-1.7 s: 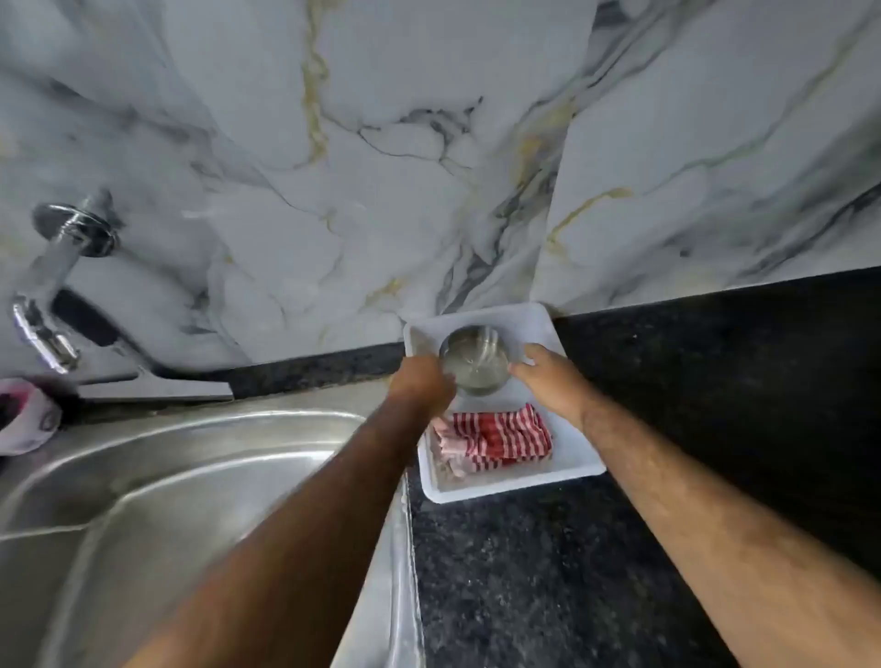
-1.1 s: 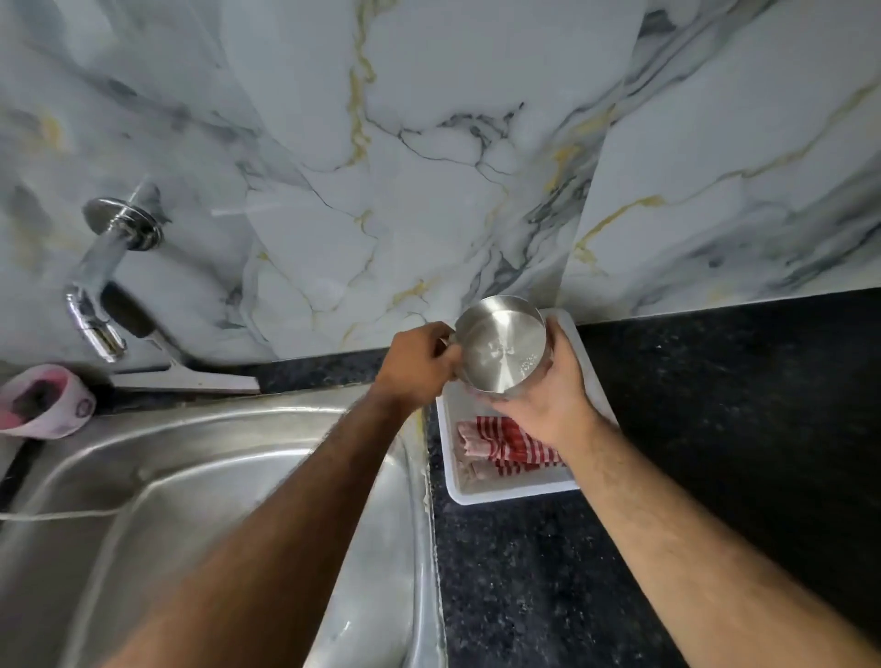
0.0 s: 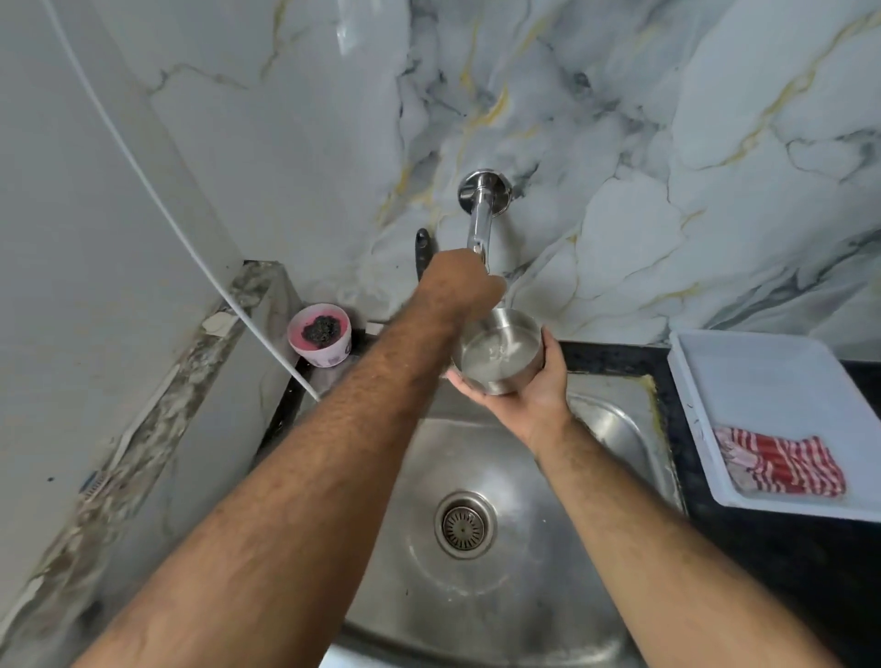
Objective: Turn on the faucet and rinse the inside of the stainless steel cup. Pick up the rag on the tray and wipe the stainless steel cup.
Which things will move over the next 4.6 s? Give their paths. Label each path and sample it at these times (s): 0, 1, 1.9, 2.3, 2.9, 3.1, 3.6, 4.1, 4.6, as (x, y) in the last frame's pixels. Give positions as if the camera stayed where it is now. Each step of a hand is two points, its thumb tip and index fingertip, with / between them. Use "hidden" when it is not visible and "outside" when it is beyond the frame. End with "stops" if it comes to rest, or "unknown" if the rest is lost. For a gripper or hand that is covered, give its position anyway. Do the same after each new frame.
stainless steel cup: (498, 353) (481, 349) (521, 410) (813, 338) outside (865, 388) (748, 316) (699, 300) (669, 301)
red and white striped rag: (780, 463) (780, 463) (780, 463) (780, 463) (794, 376) (858, 358) (749, 356) (672, 324) (649, 323)
left hand: (487, 278)/(473, 288) (506, 275)/(466, 279) (513, 275)/(474, 289) (723, 423)/(719, 427) (790, 379)/(793, 362) (833, 362)/(860, 348) (775, 347)/(787, 334) (674, 324)/(716, 310) (656, 334)/(690, 316)
right hand: (531, 322)/(489, 330) (501, 327)/(457, 328) (514, 375)/(509, 367) (870, 318)/(789, 312) outside outside/(836, 329) (786, 292)/(734, 289) (719, 258)/(678, 248) (697, 260)/(645, 255)

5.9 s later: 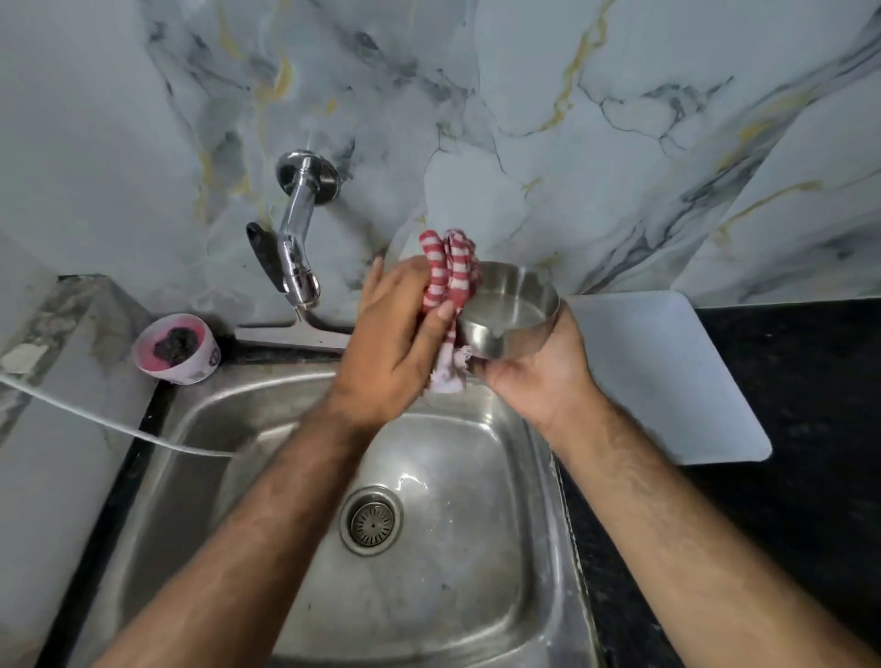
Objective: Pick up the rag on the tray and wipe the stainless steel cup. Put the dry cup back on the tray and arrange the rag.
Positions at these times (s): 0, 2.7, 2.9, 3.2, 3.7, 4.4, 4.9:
stainless steel cup: (505, 311) hidden (488, 312) (493, 340) (513, 322) (612, 345) (611, 338)
red and white striped rag: (447, 296) hidden (418, 315) (458, 348) (504, 356) (475, 356) (552, 331)

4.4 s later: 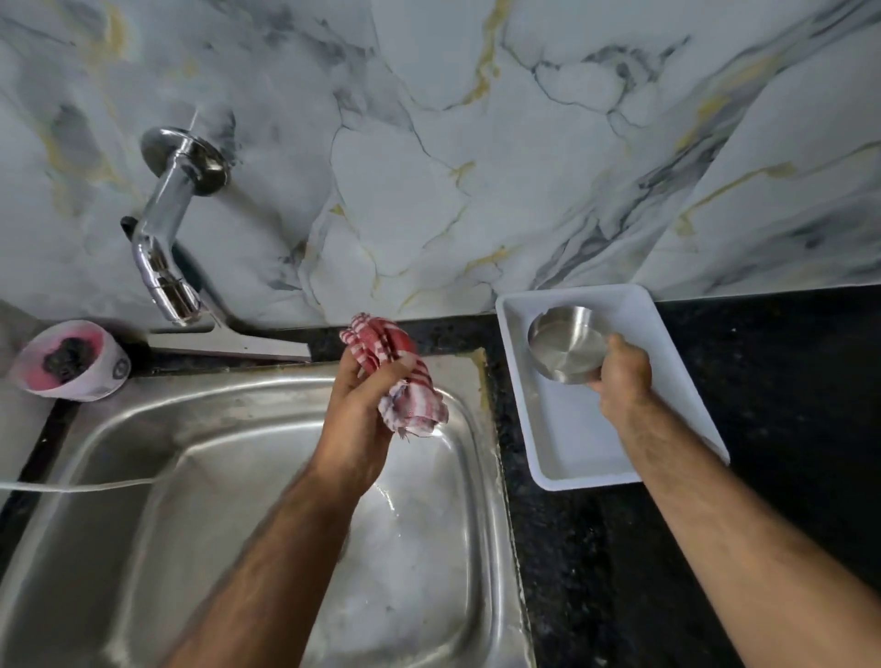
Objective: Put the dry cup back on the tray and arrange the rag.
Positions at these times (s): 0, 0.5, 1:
red and white striped rag: (395, 375) (482, 344) (605, 356)
left hand: (411, 363)/(403, 341) (455, 381)/(476, 349) (595, 369)/(584, 349)
right hand: (609, 339)/(598, 340) (565, 308)/(561, 333) (624, 309)/(614, 294)

